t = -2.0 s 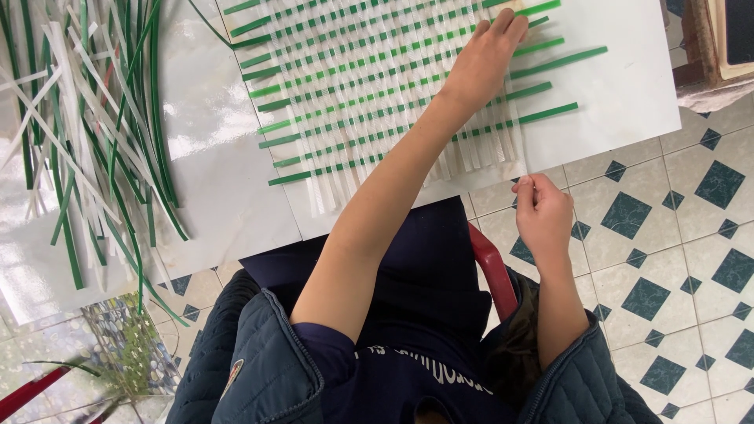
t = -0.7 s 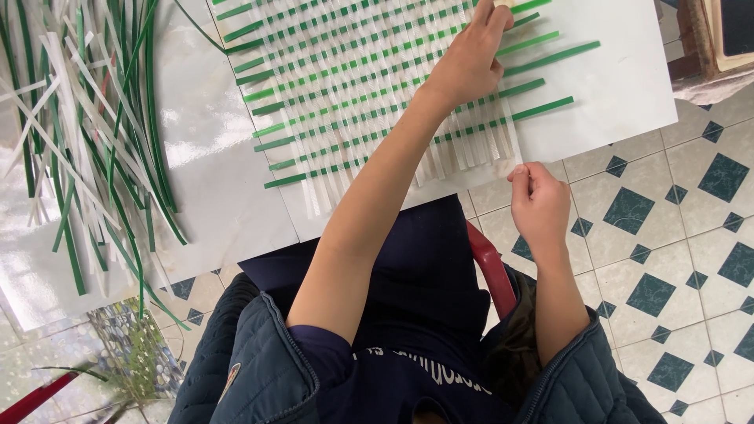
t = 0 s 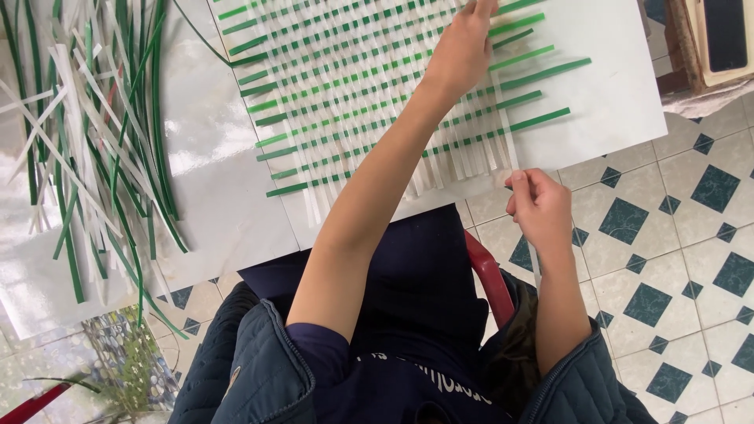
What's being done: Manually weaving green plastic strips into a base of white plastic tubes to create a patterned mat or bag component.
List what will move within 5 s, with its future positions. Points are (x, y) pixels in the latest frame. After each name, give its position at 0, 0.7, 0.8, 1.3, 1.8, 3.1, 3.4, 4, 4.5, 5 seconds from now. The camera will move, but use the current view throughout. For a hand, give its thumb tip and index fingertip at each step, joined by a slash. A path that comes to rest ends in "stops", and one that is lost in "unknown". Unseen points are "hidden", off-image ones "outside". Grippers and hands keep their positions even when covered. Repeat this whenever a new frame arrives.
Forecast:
left hand: (473, 42)/outside (466, 44)/outside (474, 38)/outside (474, 28)/outside (460, 41)/outside (486, 32)/(488, 22) (483, 31)/(487, 26) (469, 37)/(491, 11) (467, 40)/(489, 14) (464, 39)/(487, 20)

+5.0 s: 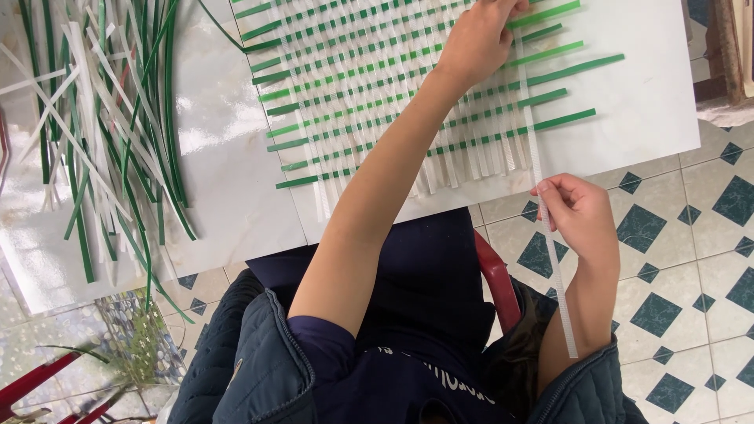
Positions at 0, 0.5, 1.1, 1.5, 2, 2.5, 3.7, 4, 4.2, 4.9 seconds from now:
left hand: (493, 33)/(520, 13) (495, 32)/(514, 15) (496, 37)/(516, 14) (497, 38)/(499, 29) (497, 38)/(499, 29) (502, 40)/(519, 17) (499, 36)/(522, 17) (496, 40)/(506, 30) (496, 40)/(506, 30) (535, 43)/(514, 19)

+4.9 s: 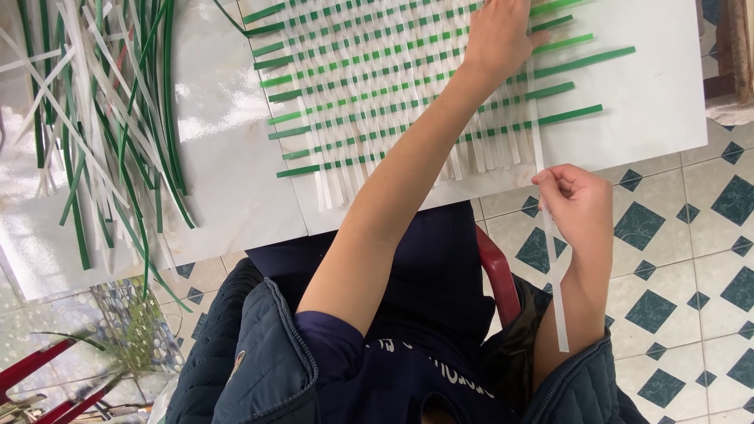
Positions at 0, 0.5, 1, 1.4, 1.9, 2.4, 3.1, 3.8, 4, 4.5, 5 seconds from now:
left hand: (546, 34)/(526, 8) (538, 28)/(530, 1) (535, 29)/outside (535, 28)/(527, 15) (535, 29)/(526, 10) (533, 29)/(527, 11) (532, 26)/(523, 16) (525, 33)/(522, 18) (522, 31)/(520, 22) stops

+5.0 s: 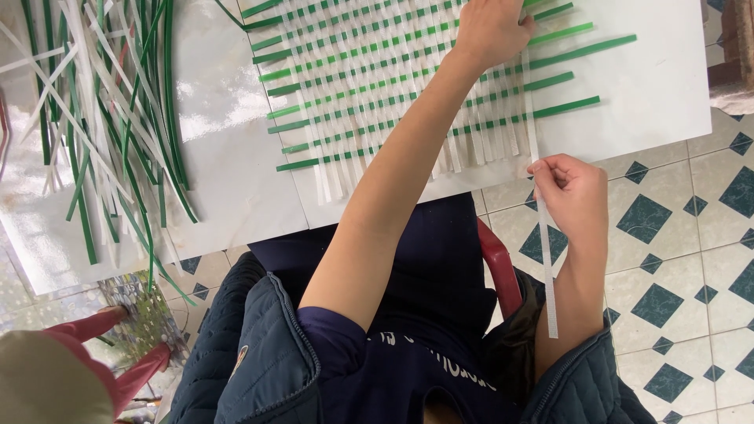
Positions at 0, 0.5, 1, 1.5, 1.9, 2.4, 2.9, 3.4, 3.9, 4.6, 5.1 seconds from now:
translucent white plastic strip: (534, 153) (534, 153) (533, 152) (531, 145) (533, 145) (535, 135) (532, 133) (527, 118) (527, 123) (539, 125) (546, 120)
left hand: (518, 18)/(517, 11) (516, 22)/(516, 12) (515, 22)/(516, 10) (516, 20)/outside (516, 13)/outside (512, 18)/outside (510, 18)/outside (506, 18)/outside (501, 18)/outside (502, 12)/outside outside
right hand: (539, 165)/(529, 173) (540, 165)/(527, 174) (539, 165)/(528, 172) (534, 158)/(523, 167) (531, 175)/(524, 200) (533, 156)/(526, 187) (536, 173)/(531, 180) (534, 155)/(530, 159) (536, 163)/(535, 171) (549, 161)/(549, 171) (556, 159)/(554, 169)

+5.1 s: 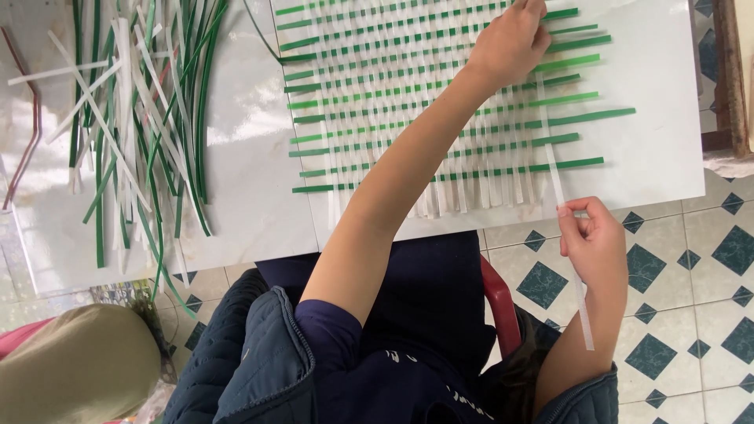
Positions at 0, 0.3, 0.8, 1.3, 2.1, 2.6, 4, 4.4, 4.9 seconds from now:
left hand: (536, 31)/(536, 26) (535, 14)/(533, 25) (533, 21)/(536, 24) (526, 26)/(532, 24) (521, 26)/(531, 20) (516, 29)/(530, 26) (534, 38)/(538, 14) (537, 34)/(534, 28) outside/(546, 31)
right hand: (562, 208)/(559, 217) (564, 210)/(562, 219) (556, 207)/(553, 213) (554, 197)/(543, 201) (555, 193)/(541, 196) (555, 196)/(542, 203) (552, 195)/(539, 202) stops

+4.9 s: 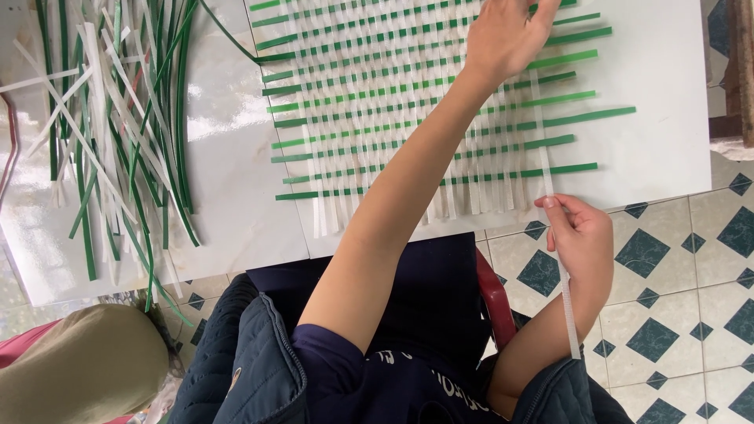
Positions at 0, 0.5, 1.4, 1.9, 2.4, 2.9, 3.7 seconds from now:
translucent white plastic strip: (548, 177) (547, 177) (538, 174) (540, 174) (537, 173) stops
left hand: outside/(543, 25) outside outside/(530, 20) (525, 65)/(538, 32) (531, 74)/(537, 17) (532, 74)/(534, 18) (533, 74)/(527, 19)
right hand: (547, 199)/(535, 204) (546, 200)/(532, 207) (542, 205)/(532, 208) (545, 205)/(533, 206) (540, 206)/(531, 206) (536, 205)/(529, 209) (530, 207)/(529, 224)

